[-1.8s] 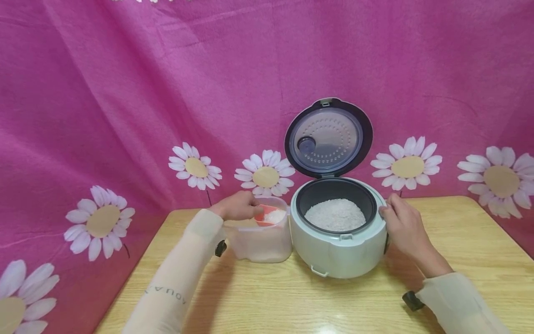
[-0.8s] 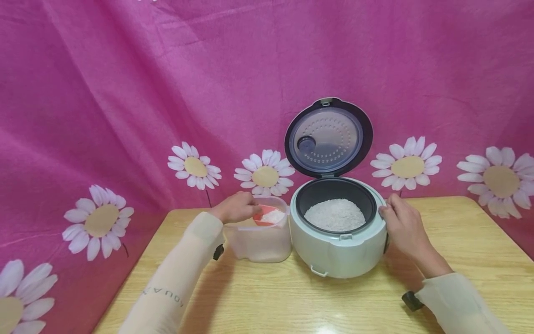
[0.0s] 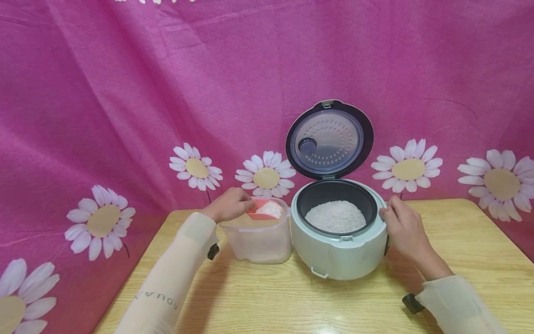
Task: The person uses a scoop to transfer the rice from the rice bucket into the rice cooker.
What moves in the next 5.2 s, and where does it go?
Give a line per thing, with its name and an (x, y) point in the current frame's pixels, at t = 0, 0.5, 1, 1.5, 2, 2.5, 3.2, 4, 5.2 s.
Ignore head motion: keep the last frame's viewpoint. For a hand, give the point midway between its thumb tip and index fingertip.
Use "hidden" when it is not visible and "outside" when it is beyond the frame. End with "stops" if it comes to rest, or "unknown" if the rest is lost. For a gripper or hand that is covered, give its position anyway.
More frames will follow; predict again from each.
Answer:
pink plastic rice scoop: (265, 210) (262, 206) (266, 199) (280, 195) (305, 196) (321, 200) (329, 203) (333, 203) (321, 205)
left hand: (254, 207) (251, 205) (253, 199) (269, 194) (288, 192) (307, 198) (314, 198) (317, 194) (305, 197)

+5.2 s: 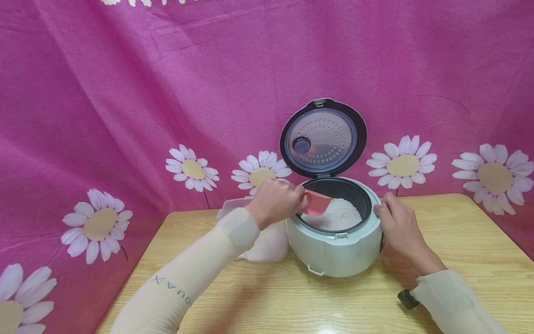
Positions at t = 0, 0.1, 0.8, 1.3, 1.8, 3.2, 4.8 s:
pink plastic rice scoop: (316, 203) (316, 205) (312, 201) (294, 198) (271, 200) (245, 219) hidden
left hand: (300, 196) (301, 196) (296, 195) (277, 195) (255, 199) (242, 214) (31, 268)

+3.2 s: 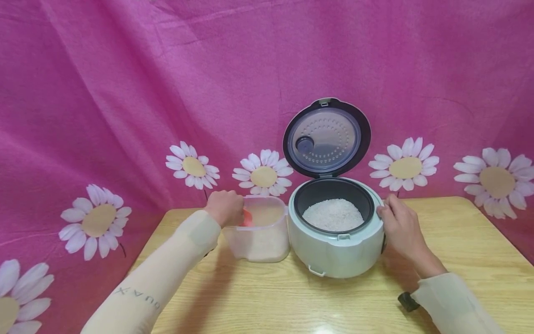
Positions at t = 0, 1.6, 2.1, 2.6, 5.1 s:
left hand: (242, 213) (27, 264) unknown

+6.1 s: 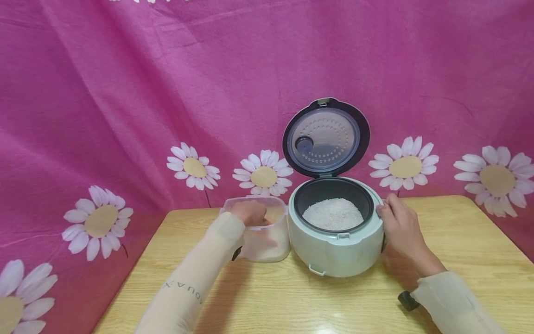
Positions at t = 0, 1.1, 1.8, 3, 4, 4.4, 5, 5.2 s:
pink plastic rice scoop: hidden hidden (268, 218) (263, 209) (265, 192) (283, 188) (308, 194) (311, 194)
left hand: (266, 226) (267, 222) (264, 215) (252, 209) (252, 193) (270, 190) (291, 192) (294, 192)

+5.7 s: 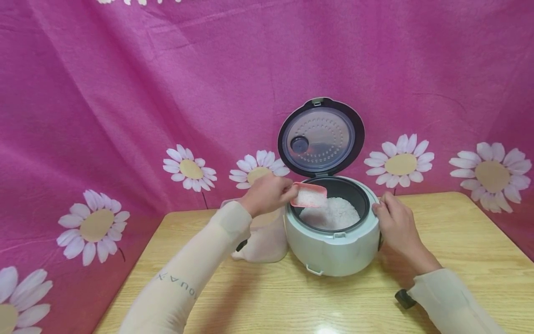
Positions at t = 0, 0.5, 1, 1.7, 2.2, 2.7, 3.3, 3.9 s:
pink plastic rice scoop: (310, 196) (312, 198) (312, 196) (302, 197) (267, 200) (225, 210) (198, 217) hidden
left hand: (292, 192) (296, 193) (298, 192) (287, 191) (252, 202) (214, 217) (193, 231) unknown

